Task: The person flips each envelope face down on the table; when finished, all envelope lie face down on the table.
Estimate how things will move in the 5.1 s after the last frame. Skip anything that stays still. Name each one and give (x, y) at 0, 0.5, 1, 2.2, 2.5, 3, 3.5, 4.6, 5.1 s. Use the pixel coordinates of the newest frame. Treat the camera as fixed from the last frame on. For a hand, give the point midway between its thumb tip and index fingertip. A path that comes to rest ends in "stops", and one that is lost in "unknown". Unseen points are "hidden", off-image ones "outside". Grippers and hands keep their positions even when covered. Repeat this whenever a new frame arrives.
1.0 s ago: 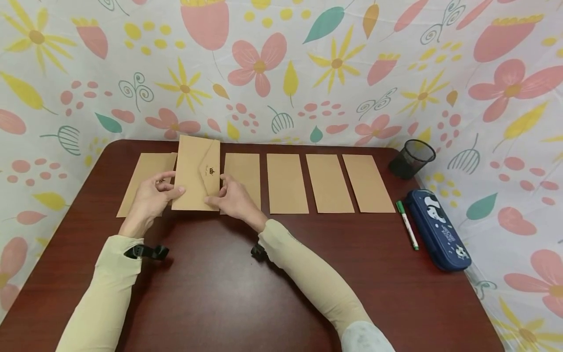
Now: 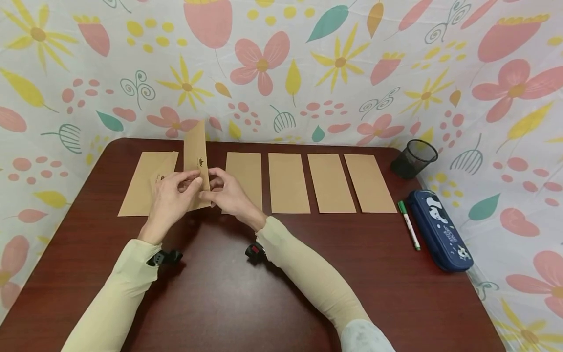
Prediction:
brown paper envelope: (195, 164) (190, 156) (192, 161) (194, 177) (196, 182) stops
left hand: (208, 175) (204, 174) (195, 175) (187, 186) (188, 189) (190, 197) (184, 185) (143, 178) (132, 187)
right hand: (209, 184) (200, 186) (206, 182) (216, 201) (218, 203) (218, 204) (211, 190) (166, 200) (173, 197)

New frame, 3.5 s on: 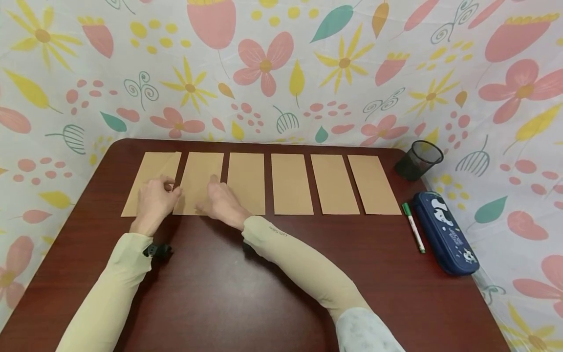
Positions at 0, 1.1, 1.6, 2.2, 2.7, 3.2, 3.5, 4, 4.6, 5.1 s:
brown paper envelope: (152, 183) (155, 182) (149, 182) (143, 178) (145, 175) (146, 167) (145, 162) (140, 151) (133, 160) (137, 171)
left hand: (187, 186) (146, 179) (136, 187) (137, 184) (138, 182) (143, 179) (155, 173) (144, 169) (127, 171) (128, 181)
right hand: (214, 191) (169, 200) (175, 198) (172, 184) (170, 183) (162, 179) (156, 177) (149, 179) (161, 177) (164, 179)

